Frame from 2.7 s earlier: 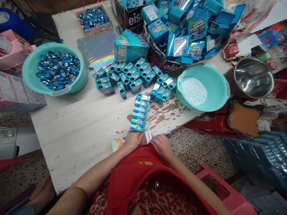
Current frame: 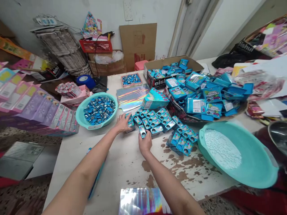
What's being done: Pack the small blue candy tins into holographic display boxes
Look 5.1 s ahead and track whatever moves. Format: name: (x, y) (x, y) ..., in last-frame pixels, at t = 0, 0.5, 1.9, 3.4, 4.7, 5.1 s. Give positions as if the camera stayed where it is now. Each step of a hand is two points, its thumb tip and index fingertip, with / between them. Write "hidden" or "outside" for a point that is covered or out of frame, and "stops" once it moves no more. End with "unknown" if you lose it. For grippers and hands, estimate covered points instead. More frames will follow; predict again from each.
bunch of three blue candy tins: (130, 122) (150, 148) (160, 148) (159, 150) (161, 153) (160, 150)
blue candy tin: (142, 131) (168, 161) (168, 161) (172, 164) (169, 164) (165, 164)
handful of blue tin caps: hidden hidden (96, 115) (152, 141) (155, 147) (154, 147)
left hand: (132, 128)/(131, 112) (150, 159)/(152, 142) (98, 110)/(98, 112) (151, 145)/(152, 142) (154, 151)/(154, 148) (157, 151)/(155, 145)
right hand: (140, 133)/(144, 130) (168, 165)/(170, 160) (148, 166)/(147, 166) (170, 166)/(171, 166) (175, 168)/(172, 165) (170, 158)/(172, 157)

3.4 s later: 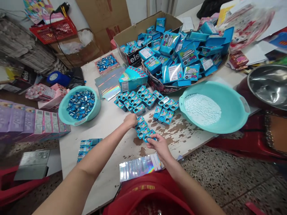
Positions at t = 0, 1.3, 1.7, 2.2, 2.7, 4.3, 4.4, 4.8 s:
stack of empty holographic display boxes: (133, 79) (133, 79) (133, 79) (133, 79) (133, 79) hidden hidden (99, 72)
handful of blue tin caps: (135, 122) (138, 126) (136, 127) (137, 133) (141, 129) hidden hidden hidden
left hand: (135, 125)/(136, 122) (138, 130)/(138, 127) (139, 129)/(138, 124) (139, 134)/(140, 134) (140, 134)/(140, 129) unknown
right hand: (146, 138)/(150, 138) (151, 139)/(151, 137) (148, 131)/(150, 130) (154, 136)/(155, 134) (163, 131)/(157, 133) (135, 99)/(138, 96) (132, 92)/(136, 90) (123, 82)/(137, 80)

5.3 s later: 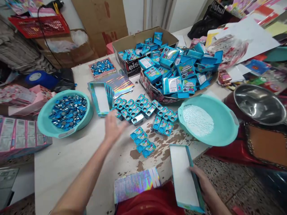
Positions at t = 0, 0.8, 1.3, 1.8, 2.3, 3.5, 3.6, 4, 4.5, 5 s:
bunch of three blue candy tins: (140, 139) (142, 139) (169, 157) (164, 147) (163, 147) (165, 147) (166, 147) (164, 145) (149, 132) (149, 132)
blue candy tin: (149, 149) (146, 150) (172, 177) (169, 164) (167, 162) (172, 165) (173, 166) (171, 164) (166, 159) (150, 147)
pair of blue candy tins: (160, 124) (160, 124) (160, 124) (160, 124) (161, 124) (147, 129) (147, 129) (147, 129) (147, 129) (143, 166)
teal holographic display box: (186, 178) (181, 170) (181, 170) (181, 170) (181, 170) (181, 170) (181, 170) (181, 170) (175, 169) (157, 155)
left hand: (121, 117)/(113, 108) (133, 132)/(136, 129) (162, 145)/(161, 143) (159, 145)/(155, 134) (166, 133)/(158, 116) (164, 159)/(163, 160) (164, 159)/(162, 161) (160, 157)/(160, 160) (149, 135)/(146, 122) (145, 174)/(142, 151)
right hand: (189, 164)/(186, 163) (143, 157)/(147, 134) (166, 179)/(175, 154) (164, 163)/(176, 149) (164, 162)/(170, 150) (170, 165)/(170, 159) (171, 165)/(171, 160) (173, 165)/(170, 157) (167, 159)/(168, 147) (155, 149)/(156, 140)

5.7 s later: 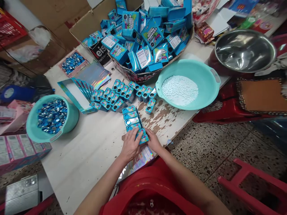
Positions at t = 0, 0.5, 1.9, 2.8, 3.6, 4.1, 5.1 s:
pair of blue candy tins: (142, 137) (141, 137) (134, 139) stops
holographic sticker sheet: (139, 160) (139, 160) (129, 173) (117, 181) (114, 181) (114, 181) (128, 170)
holographic sticker strip: hidden hidden hidden (127, 167) (129, 146) (133, 145) (132, 144)
left hand: (139, 143)/(142, 133) (140, 145)/(141, 137) (138, 153)/(140, 155) (131, 153)/(136, 147) (127, 142)/(129, 139) (134, 148)/(132, 140) (134, 156)/(136, 160)
right hand: (146, 136)/(141, 128) (147, 136)/(142, 128) (143, 158)/(138, 151) (141, 159)/(143, 160) (136, 141)/(139, 140) (143, 138)/(146, 135) (138, 161)/(134, 156)

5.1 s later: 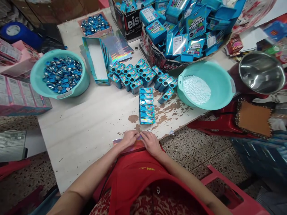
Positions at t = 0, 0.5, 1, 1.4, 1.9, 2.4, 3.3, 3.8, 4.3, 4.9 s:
holographic sticker strip: hidden hidden hidden hidden hidden hidden hidden (143, 124) (144, 106) (144, 107)
left hand: (138, 134)/(138, 138) (138, 133)/(138, 137) (144, 121)/(145, 124) (142, 113)/(141, 112) (143, 119)/(139, 112) (141, 124)/(139, 120) (135, 133)/(136, 135) (143, 130)/(142, 133) (139, 107)/(140, 106) (137, 128)/(135, 129)
right hand: (142, 139)/(139, 134) (143, 139)/(144, 140) (149, 119)/(150, 121) (149, 112)/(152, 112) (149, 112)/(153, 112) (155, 113)/(155, 112) (140, 140)/(140, 140) (148, 126)/(148, 128) (149, 106)/(151, 107) (157, 114)/(157, 111)

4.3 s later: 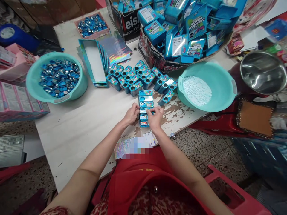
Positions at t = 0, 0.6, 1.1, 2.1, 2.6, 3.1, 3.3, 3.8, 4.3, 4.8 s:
holographic sticker strip: hidden hidden (133, 141) (143, 108) (144, 105) stops
holographic sticker strip: hidden hidden hidden hidden hidden hidden (130, 142) (130, 142) (131, 145) (141, 113)
left hand: (139, 111)/(140, 109) (137, 132)/(135, 133) (131, 139)/(132, 143) (139, 106)/(140, 105) (139, 107)/(139, 104) (128, 144)/(128, 144) (127, 141)/(128, 144) (128, 141)/(129, 144) (128, 138)/(129, 140) (138, 113)/(138, 114)
right hand: (149, 109)/(151, 111) (157, 118)/(157, 115) (136, 143)/(132, 139) (147, 107)/(148, 108) (149, 103)/(153, 101) (137, 141)/(133, 138) (134, 143)/(130, 139) (132, 145)/(129, 139) (134, 144)/(135, 146) (145, 111)/(145, 112)

